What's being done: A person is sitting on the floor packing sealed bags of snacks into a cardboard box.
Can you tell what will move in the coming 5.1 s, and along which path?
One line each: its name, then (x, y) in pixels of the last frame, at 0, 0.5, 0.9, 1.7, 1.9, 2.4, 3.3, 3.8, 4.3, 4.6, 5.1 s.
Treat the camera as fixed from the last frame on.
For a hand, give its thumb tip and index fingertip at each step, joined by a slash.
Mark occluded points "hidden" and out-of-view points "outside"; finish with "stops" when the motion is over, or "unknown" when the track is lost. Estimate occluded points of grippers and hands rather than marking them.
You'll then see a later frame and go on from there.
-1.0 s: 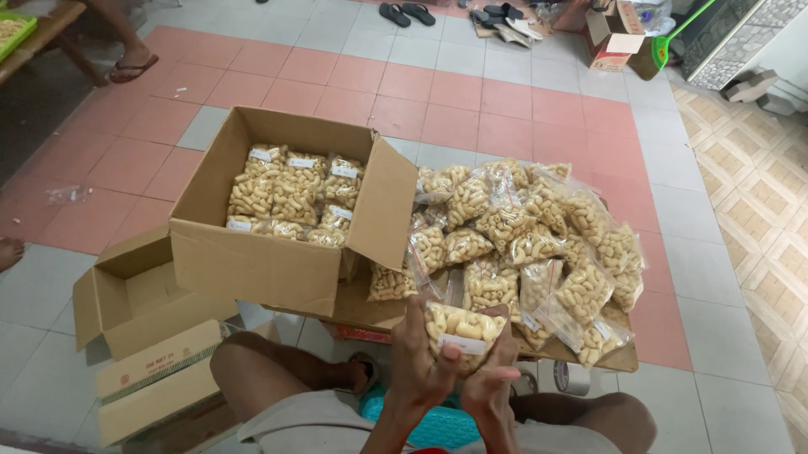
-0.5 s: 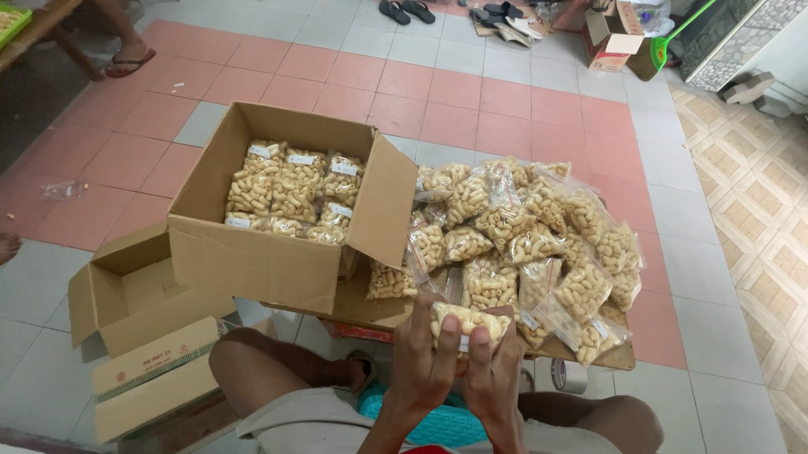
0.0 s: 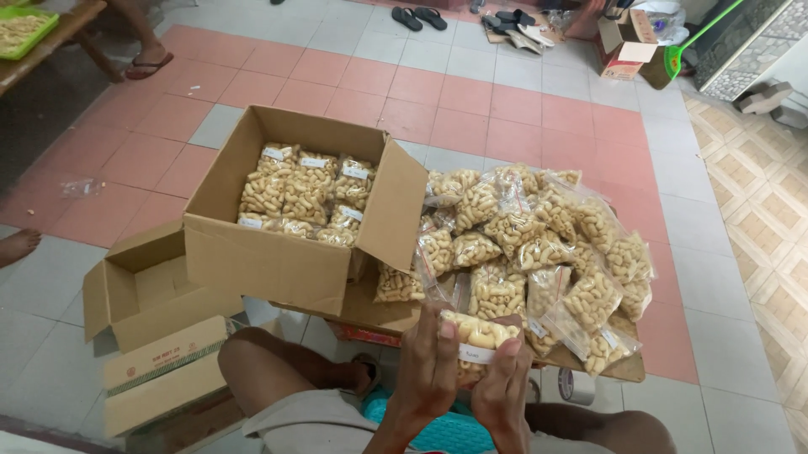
left hand: (449, 323)/(461, 313) (461, 353)/(454, 318) (476, 370)/(457, 328) (465, 338)/(459, 327) (458, 334)/(462, 315) (436, 326)/(458, 329) (476, 345)/(457, 316) (432, 326)/(439, 336) (418, 316)/(431, 333) (432, 329)/(446, 309) (471, 337)/(459, 310)
right hand: (516, 346)/(508, 317) (467, 343)/(485, 330) (499, 351)/(496, 333) (486, 360)/(499, 337) (487, 345)/(490, 330) (506, 358)/(518, 329) (512, 349)/(494, 331) (519, 365)/(474, 333) (476, 394)/(468, 344) (464, 342)/(471, 324) (494, 343)/(502, 313)

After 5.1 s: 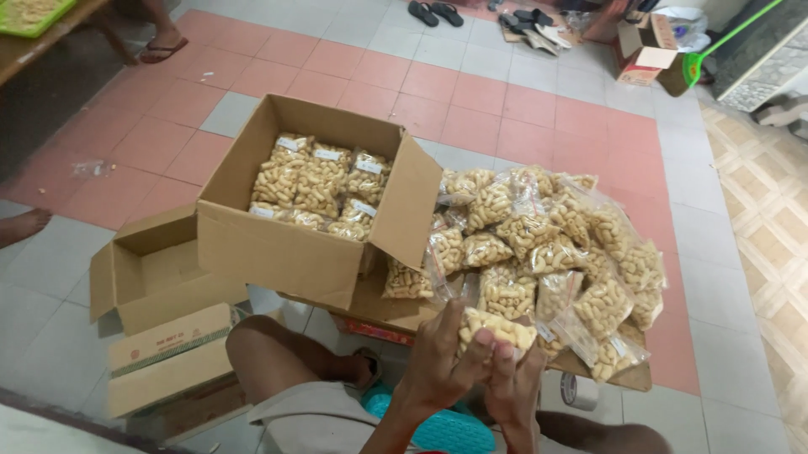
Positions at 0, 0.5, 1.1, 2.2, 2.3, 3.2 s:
labeled clear bag of snacks: (495, 338) (482, 333) (450, 326) (352, 305) (339, 304) (350, 191)
left hand: (486, 335)/(474, 307) (451, 309)/(463, 321) (415, 299)/(422, 316) (286, 325)/(335, 306) (253, 334)/(330, 291) (150, 354)/(194, 288)
right hand: (507, 342)/(514, 313) (514, 342)/(516, 319) (480, 319)/(463, 372) (356, 336)/(362, 291) (346, 333)/(356, 287) (345, 192)/(355, 168)

